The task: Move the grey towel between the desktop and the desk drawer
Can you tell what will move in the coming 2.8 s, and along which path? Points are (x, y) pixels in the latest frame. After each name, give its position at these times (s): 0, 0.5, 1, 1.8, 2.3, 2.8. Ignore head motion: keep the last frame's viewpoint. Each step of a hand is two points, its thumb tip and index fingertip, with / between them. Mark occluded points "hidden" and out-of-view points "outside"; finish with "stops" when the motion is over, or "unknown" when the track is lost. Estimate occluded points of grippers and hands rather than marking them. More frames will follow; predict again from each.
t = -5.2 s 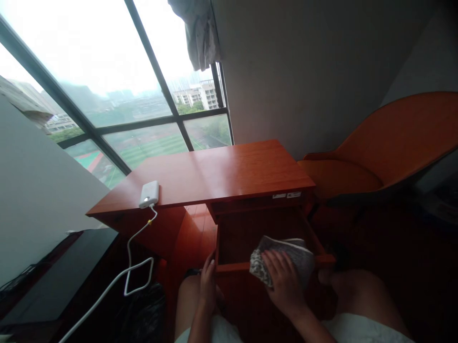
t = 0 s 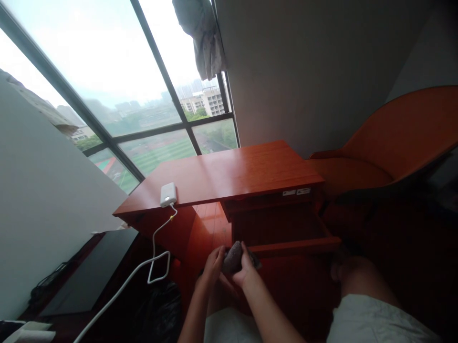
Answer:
grey patterned towel: hidden (292, 257) (340, 239) (264, 248) (246, 250) (268, 245)

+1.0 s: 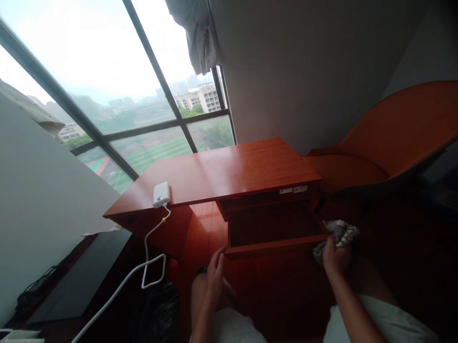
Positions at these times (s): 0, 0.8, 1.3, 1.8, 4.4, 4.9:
grey patterned towel: (337, 237) (260, 248) (242, 250) (265, 245) hidden (330, 246)
red-brown wooden desk drawer: (276, 229) (278, 226) (278, 225) (279, 224) (268, 210) (266, 205)
right hand: (330, 237)/(335, 236) (239, 265)/(239, 242) (225, 251)/(221, 246) (248, 259)/(248, 239) unknown

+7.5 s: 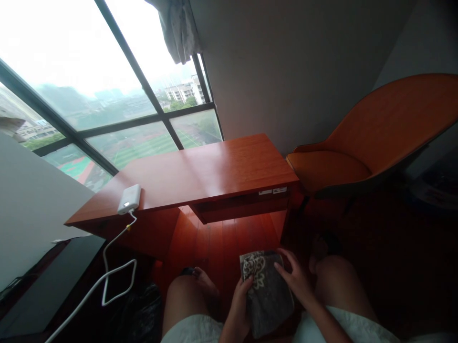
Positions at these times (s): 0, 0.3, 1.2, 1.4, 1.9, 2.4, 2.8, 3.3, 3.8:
grey patterned towel: (266, 289) (273, 296) (271, 286) (268, 294) (271, 296) (251, 234) (236, 178) stops
left hand: (253, 277)/(255, 271) (255, 278)/(262, 276) (257, 285)/(257, 279) (249, 275)/(250, 277) (272, 286)/(269, 282) (244, 212)/(246, 208) (225, 181)/(226, 183) (248, 196)/(251, 182) (256, 191)/(248, 175)
right hand: (277, 263)/(277, 251) (279, 260)/(281, 265) (278, 262)/(277, 264) (274, 265)/(277, 269) (271, 271)/(274, 275) (278, 259)/(276, 267) (269, 273)/(270, 278) (272, 276)/(269, 277) (275, 284)/(271, 285)

